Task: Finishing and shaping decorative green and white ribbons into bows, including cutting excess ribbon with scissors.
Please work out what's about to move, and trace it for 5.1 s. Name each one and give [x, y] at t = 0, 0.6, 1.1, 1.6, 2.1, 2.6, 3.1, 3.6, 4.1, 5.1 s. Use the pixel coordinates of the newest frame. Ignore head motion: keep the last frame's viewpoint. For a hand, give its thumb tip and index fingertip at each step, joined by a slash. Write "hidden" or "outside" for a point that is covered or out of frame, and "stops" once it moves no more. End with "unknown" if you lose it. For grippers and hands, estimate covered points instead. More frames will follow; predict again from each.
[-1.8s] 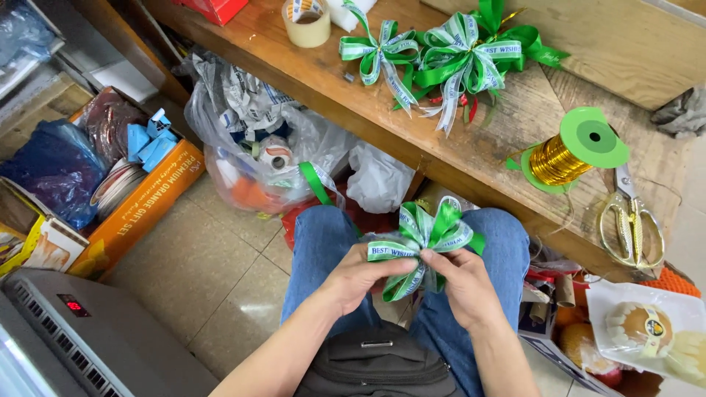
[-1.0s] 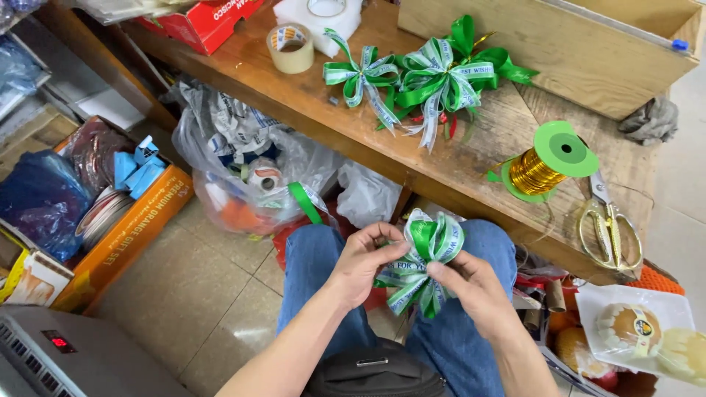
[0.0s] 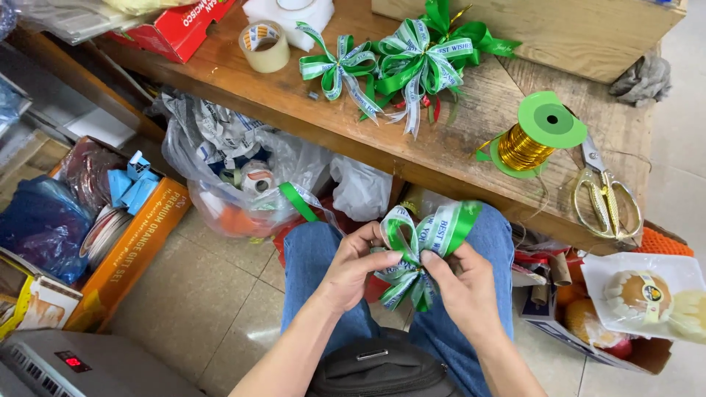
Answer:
green and white ribbon bow: [421, 261] [423, 263] [415, 263] [414, 265] [420, 265] [414, 257] [412, 255] [413, 249] [419, 263] [409, 234]
left hand: [399, 255]/[392, 248] [399, 248]/[398, 236] [404, 250]/[401, 251] [400, 246]/[390, 250] [382, 231]/[389, 216] [412, 260]/[402, 240] [413, 258]/[410, 243] [412, 242]/[404, 232] [418, 258]/[415, 231] [371, 225]/[366, 223]
right hand: [426, 255]/[423, 242] [431, 244]/[426, 236] [427, 254]/[424, 253] [424, 248]/[418, 239] [435, 235]/[431, 234] [447, 237]/[444, 212] [426, 228]/[433, 211] [438, 219]/[446, 204] [440, 216]/[460, 193] [464, 215]/[481, 203]

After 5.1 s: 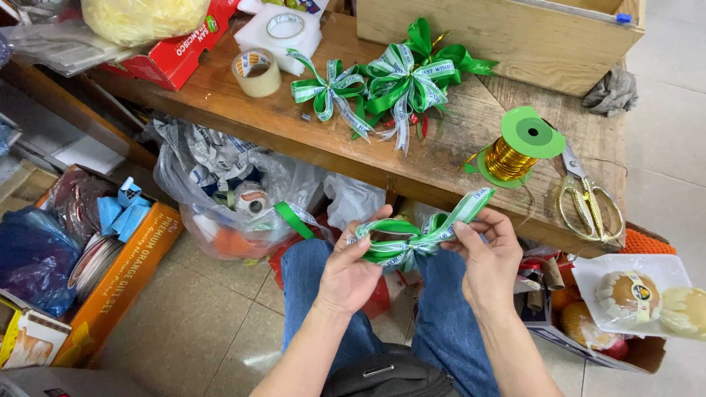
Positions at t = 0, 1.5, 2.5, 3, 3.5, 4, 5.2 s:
green and white ribbon bow: [408, 245] [484, 239] [476, 245] [479, 242] [466, 245] [458, 251] [457, 255]
long green and white ribbon strip: [297, 221] [345, 246] [334, 238] stops
left hand: [371, 238]/[367, 236] [435, 292]/[429, 277] [447, 246]/[440, 238] [431, 230]/[424, 221] [451, 232]/[444, 226] [440, 230]/[440, 227] [452, 237]/[438, 239]
right hand: [458, 224]/[474, 212] [570, 229]/[571, 217] [485, 255]/[493, 250] [474, 242]/[497, 226] [459, 262]/[478, 233] [461, 255]/[462, 243] [472, 240]/[474, 237]

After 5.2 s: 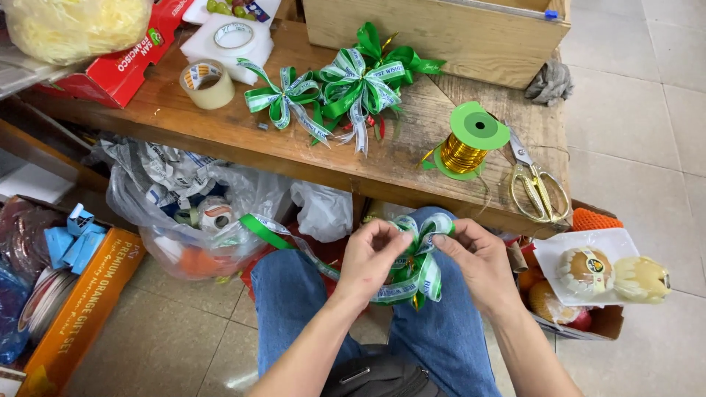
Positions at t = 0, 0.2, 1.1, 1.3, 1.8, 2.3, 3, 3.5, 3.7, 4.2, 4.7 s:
green and white ribbon bow: [419, 251] [419, 250] [422, 261] [416, 265] [396, 265] [412, 285] [430, 258] [405, 225] [412, 228] [435, 254] [438, 260]
left hand: [413, 234]/[401, 238] [423, 250]/[399, 240] [417, 260]/[408, 245] [414, 266]/[410, 262] [390, 246]/[412, 252] [406, 263]/[434, 273] [423, 270]/[416, 252] [396, 245]/[396, 235] [403, 251]/[402, 240] [419, 290]/[413, 276] [446, 265]/[437, 252]
right hand: [432, 236]/[434, 232] [437, 233]/[436, 231] [445, 234]/[440, 229] [434, 249]/[430, 244] [466, 243]/[443, 241] [454, 251]/[434, 210] [479, 233]/[458, 216] [467, 257]/[462, 250] [433, 263]/[432, 240] [477, 240]/[475, 225] [476, 241]/[476, 236]

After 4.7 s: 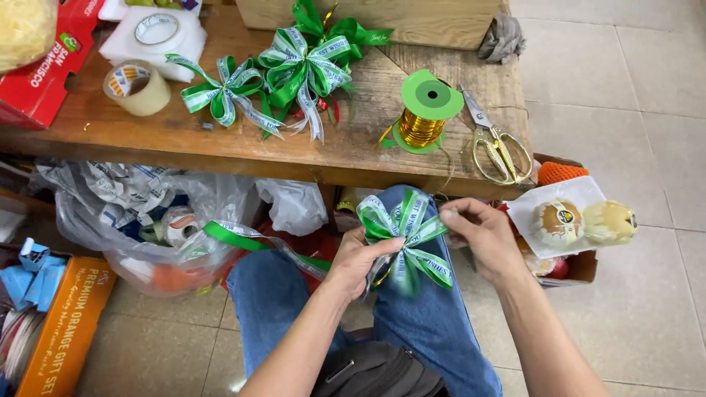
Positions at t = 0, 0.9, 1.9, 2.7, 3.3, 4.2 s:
green and white ribbon bow: [404, 240] [393, 215] [391, 215] outside [306, 138] [272, 188]
long green and white ribbon strip: [278, 247] [282, 248] [278, 253] [314, 224] [320, 254] [291, 262]
left hand: [411, 245]/[402, 232] [374, 266]/[363, 252] [399, 259]/[386, 247] outside [286, 130]/[276, 117] [259, 180]/[254, 179]
right hand: [440, 215]/[440, 210] [486, 153]/[498, 140] [413, 281]/[407, 270] [351, 153]/[344, 138] [344, 228]/[331, 229] [317, 267]/[319, 273]

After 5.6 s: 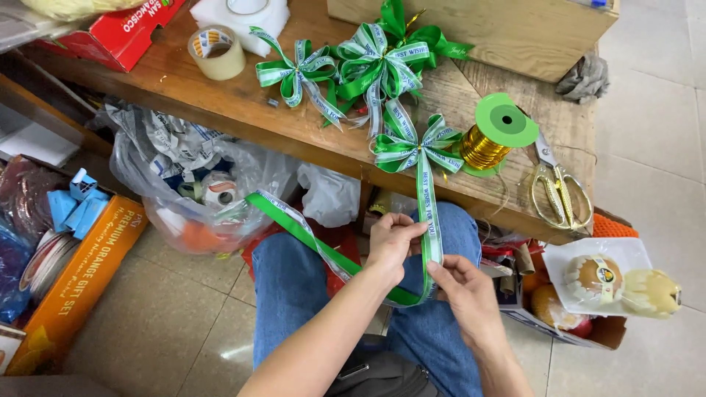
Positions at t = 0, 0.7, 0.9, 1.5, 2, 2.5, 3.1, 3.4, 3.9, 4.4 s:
gold-handled scissors: [555, 182] [554, 175] [578, 182] [487, 265] [477, 263] [479, 263] [478, 260] [478, 259] [480, 267] [469, 271]
long green and white ribbon strip: [333, 256] [324, 249] [324, 243] [319, 243] [317, 243] [316, 243] [314, 243] [314, 244] [316, 242] [322, 242]
left hand: [427, 224]/[410, 224] [427, 228]/[427, 221] [436, 219]/[431, 222] [435, 219]/[429, 219] [436, 222]/[429, 221] [434, 214]/[434, 220] [423, 221]/[435, 226] [423, 220]/[427, 223] [418, 215]/[423, 216] [418, 217]/[423, 222]
right hand: [428, 265]/[429, 263] [552, 193]/[566, 201] [579, 197]/[562, 199] [490, 267]/[487, 295] [479, 266]/[469, 284] [481, 265]/[475, 284] [482, 266]/[477, 284] [483, 266]/[477, 282] [487, 271]/[471, 294] [465, 290]/[475, 292]

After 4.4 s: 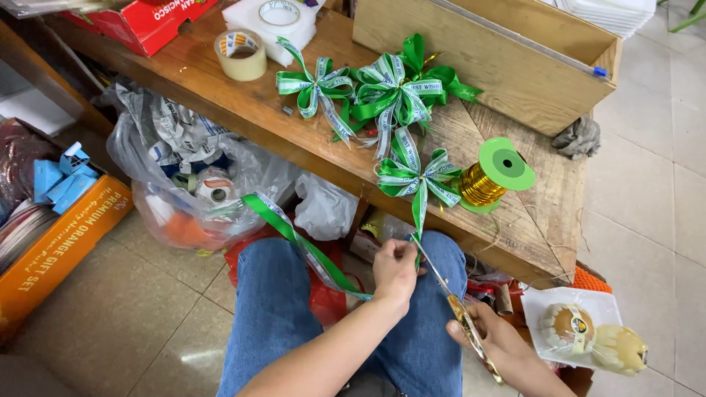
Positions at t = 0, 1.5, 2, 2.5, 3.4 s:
left hand: [411, 243]/[415, 249] [413, 245]/[413, 250] [413, 245]/[413, 250] [415, 245]/[415, 252] [395, 247]/[399, 245]
right hand: [449, 322]/[457, 325] [448, 318]/[455, 327] [458, 309]/[445, 306] [464, 301]/[456, 322] [468, 299]/[449, 314]

